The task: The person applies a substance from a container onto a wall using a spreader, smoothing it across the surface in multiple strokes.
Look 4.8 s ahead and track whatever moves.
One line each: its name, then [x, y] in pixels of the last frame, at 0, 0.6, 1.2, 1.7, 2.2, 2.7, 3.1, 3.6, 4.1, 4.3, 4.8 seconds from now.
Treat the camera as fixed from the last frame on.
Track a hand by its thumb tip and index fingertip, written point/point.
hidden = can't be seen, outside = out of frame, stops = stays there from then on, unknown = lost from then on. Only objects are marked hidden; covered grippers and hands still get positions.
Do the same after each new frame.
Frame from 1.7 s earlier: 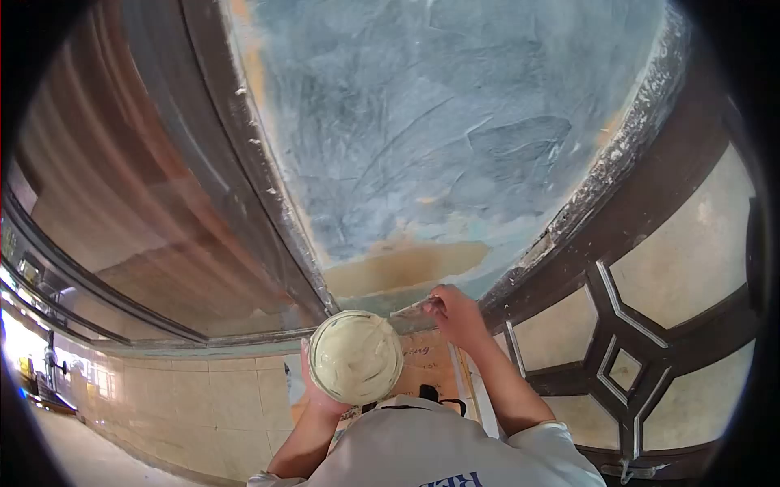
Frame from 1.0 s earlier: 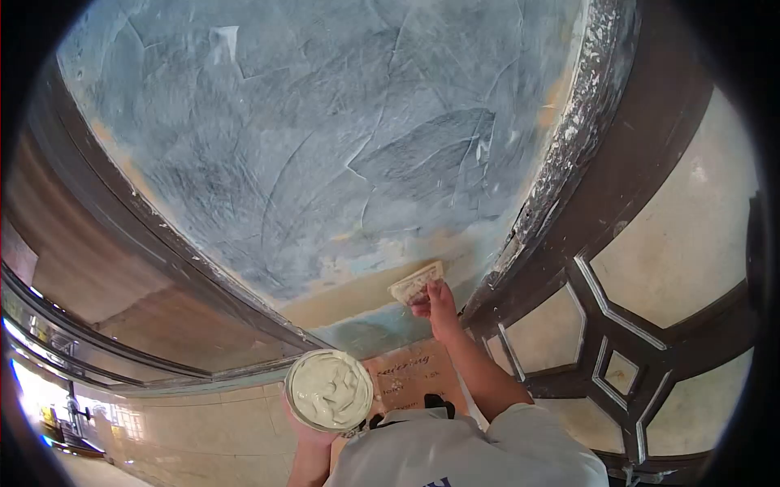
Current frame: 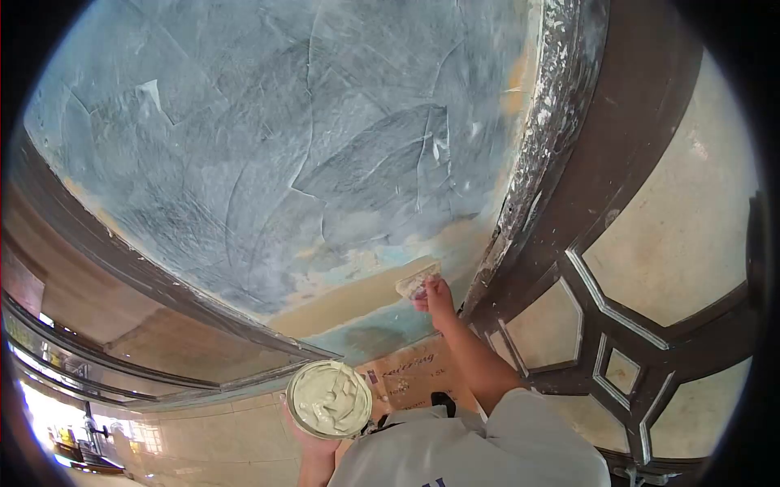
round tub of cream putty: [329, 399] [337, 402] [341, 405] [346, 403] [350, 400] [359, 401] [371, 400] [377, 401] [382, 400] [384, 399] [370, 409]
putty-covered flat spreader: [418, 281] [422, 305] [410, 295] [412, 280] [425, 278] [434, 286] [430, 295] [441, 293] [440, 288] [431, 281] [424, 281]
right hand: [428, 276]/[425, 283] [427, 305]/[428, 308] [415, 297]/[412, 298] [420, 284]/[419, 284] [433, 279]/[433, 279] [441, 284]/[449, 287] [438, 296]/[445, 301] [451, 292]/[459, 295] [451, 289]/[450, 290] [438, 284]/[438, 287] [430, 281]/[428, 283]

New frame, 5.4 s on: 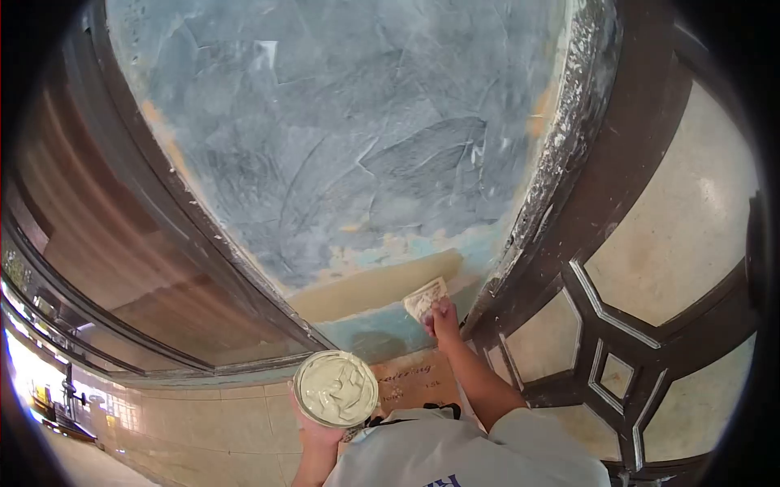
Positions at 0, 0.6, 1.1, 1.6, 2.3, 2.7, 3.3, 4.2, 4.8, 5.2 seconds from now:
round tub of cream putty: [336, 388] [286, 359] [277, 371] [245, 361] [276, 358] [299, 356] [328, 349] [339, 355] [347, 359] [351, 356]
putty-covered flat spreader: [427, 300] [351, 306] [324, 316] [283, 300] [286, 316] [355, 319] [397, 319] [440, 304] [444, 304] [445, 295]
left hand: [292, 385]/[325, 363] [240, 353]/[275, 326] [230, 357]/[267, 333] [205, 355]/[237, 327] [238, 338]/[272, 323] [260, 336]/[302, 322] [285, 335]/[324, 317] unknown
right hand: [434, 302]/[437, 306] [371, 314]/[371, 304] [343, 326]/[339, 312] [309, 338]/[290, 329] [312, 329]/[298, 320] [371, 318]/[377, 305] [409, 316]/[416, 307] [449, 298]/[448, 308] [453, 301]/[448, 308] [457, 290]/[453, 297]

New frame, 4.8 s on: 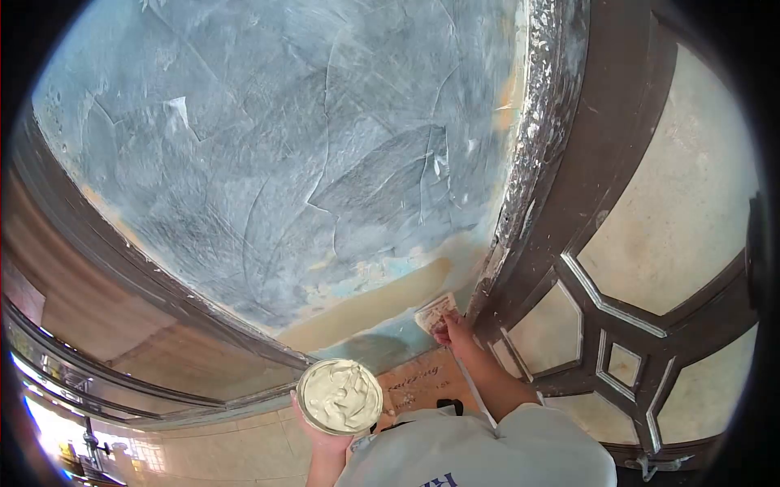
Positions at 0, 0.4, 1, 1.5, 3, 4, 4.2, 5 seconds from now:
round tub of cream putty: [339, 397] [342, 393] [362, 383] [369, 382] [363, 394] [328, 408] [304, 410] [296, 416]
putty-covered flat spreader: [436, 314] [436, 305] [448, 315] [455, 325] [432, 331] [373, 331] [353, 345] [318, 372]
left hand: [295, 393]/[326, 369] [296, 393]/[327, 367] [321, 396]/[345, 363] [324, 387]/[350, 359] [321, 397]/[346, 371] [278, 401]/[316, 375] [256, 405]/[292, 376] [254, 402]/[286, 385]
right hand: [445, 311]/[441, 317] [447, 298]/[444, 305] [456, 309]/[454, 319] [461, 321]/[462, 327] [442, 334]/[443, 331] [395, 338]/[390, 327] [379, 363]/[371, 354] [341, 383]/[335, 372]

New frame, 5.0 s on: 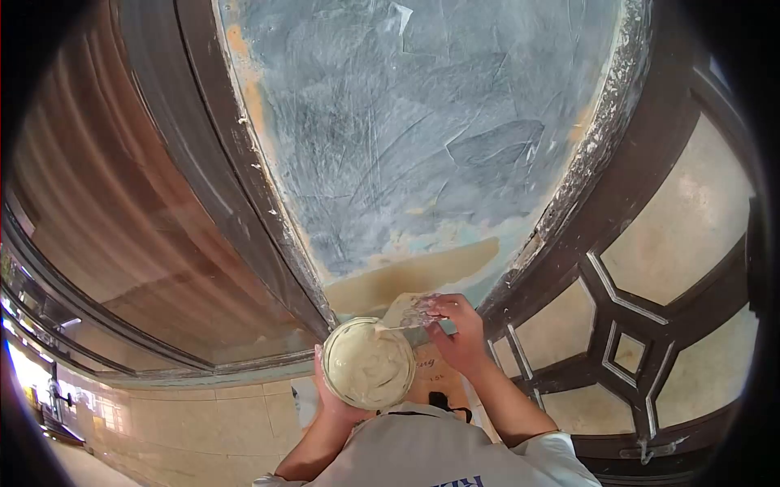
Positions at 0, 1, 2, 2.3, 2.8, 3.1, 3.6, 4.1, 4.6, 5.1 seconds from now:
round tub of cream putty: [368, 363] [409, 358] [418, 354] [413, 356] [420, 348] [413, 352] [425, 347] [446, 337] [454, 335] [455, 336]
putty-covered flat spreader: [409, 312] [459, 340] [446, 294] [491, 290] [472, 270] [480, 307] [477, 268] [478, 273] [472, 302] [465, 291]
left hand: [317, 347]/[363, 328] [358, 347]/[401, 328] [376, 353]/[401, 331] [366, 351]/[396, 329] [377, 340]/[410, 323] [368, 349]/[398, 328] [382, 346]/[407, 325] [407, 335]/[431, 314] [416, 334]/[440, 313] [416, 335]/[442, 312]
right hand: [430, 324]/[432, 310] [470, 334]/[467, 342] [451, 295]/[458, 295] [493, 290]/[499, 291] [473, 269]/[477, 273] [487, 303]/[488, 307] [484, 267]/[486, 270] [488, 271]/[483, 276] [481, 304]/[477, 309] [472, 288]/[467, 292]

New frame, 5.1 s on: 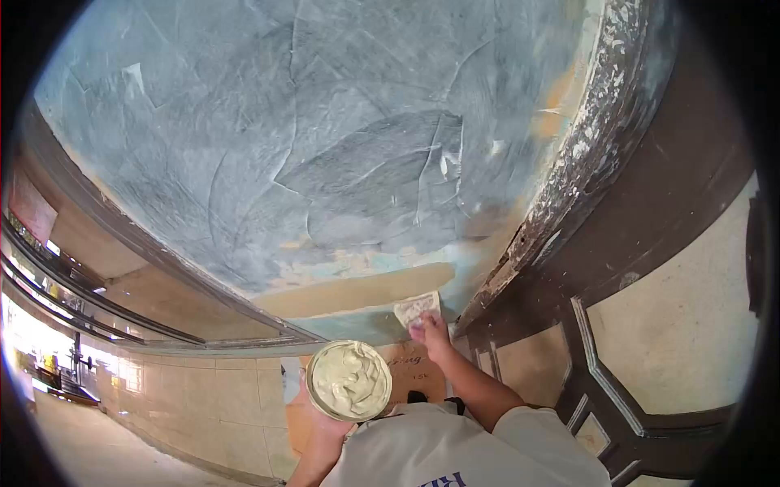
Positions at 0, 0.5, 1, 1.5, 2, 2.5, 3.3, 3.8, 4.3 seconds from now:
round tub of cream putty: [349, 380] [322, 388] [269, 382] [232, 379] [232, 381] [217, 384] [248, 386] [260, 384] [273, 383]
putty-covered flat spreader: [418, 312] [398, 323] [346, 326] [273, 342] [239, 351] [248, 347] [284, 346] [412, 328] [430, 304]
left hand: [302, 371]/[339, 351] [275, 380]/[307, 360] [226, 374]/[258, 353] [192, 372]/[222, 346] [195, 369]/[227, 350] [187, 365]/[210, 354] [208, 369]/[248, 353] unknown
right hand: [424, 311]/[421, 313] [399, 325]/[401, 324] [360, 333]/[362, 325] [302, 360]/[286, 351] [262, 372]/[244, 367] [272, 369]/[257, 360] [298, 353]/[301, 344] [423, 330]/[419, 335] [442, 306]/[437, 309]

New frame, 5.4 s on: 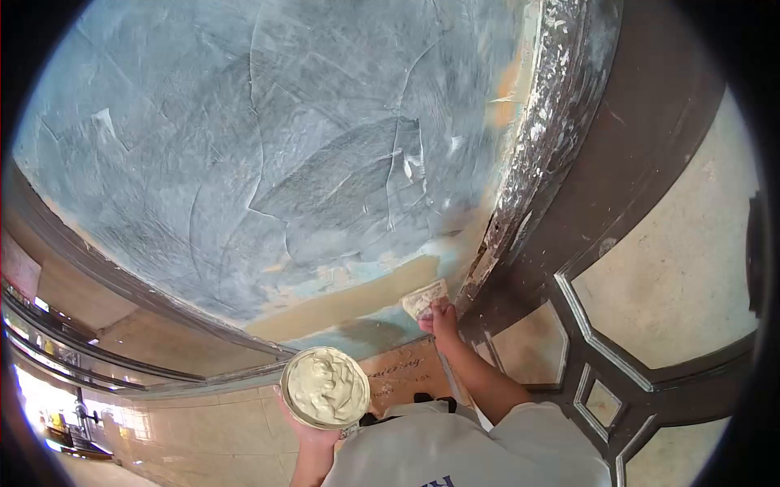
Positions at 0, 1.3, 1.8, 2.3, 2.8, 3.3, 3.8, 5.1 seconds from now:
round tub of cream putty: [325, 387] [346, 394] [337, 399] [329, 404] [294, 413] [263, 420] [240, 415] [231, 420]
putty-covered flat spreader: [425, 301] [413, 285] [406, 297] [389, 315] [360, 318] [333, 316] [338, 310] [308, 350]
left hand: [279, 388]/[308, 362] [298, 397]/[326, 369] unknown
right hand: [434, 301]/[435, 306] [422, 288]/[421, 289] [412, 301]/[413, 302] [394, 319]/[398, 318] [369, 321]/[372, 320] [341, 321]/[345, 323] [344, 311]/[349, 314] [316, 353]/[323, 352]

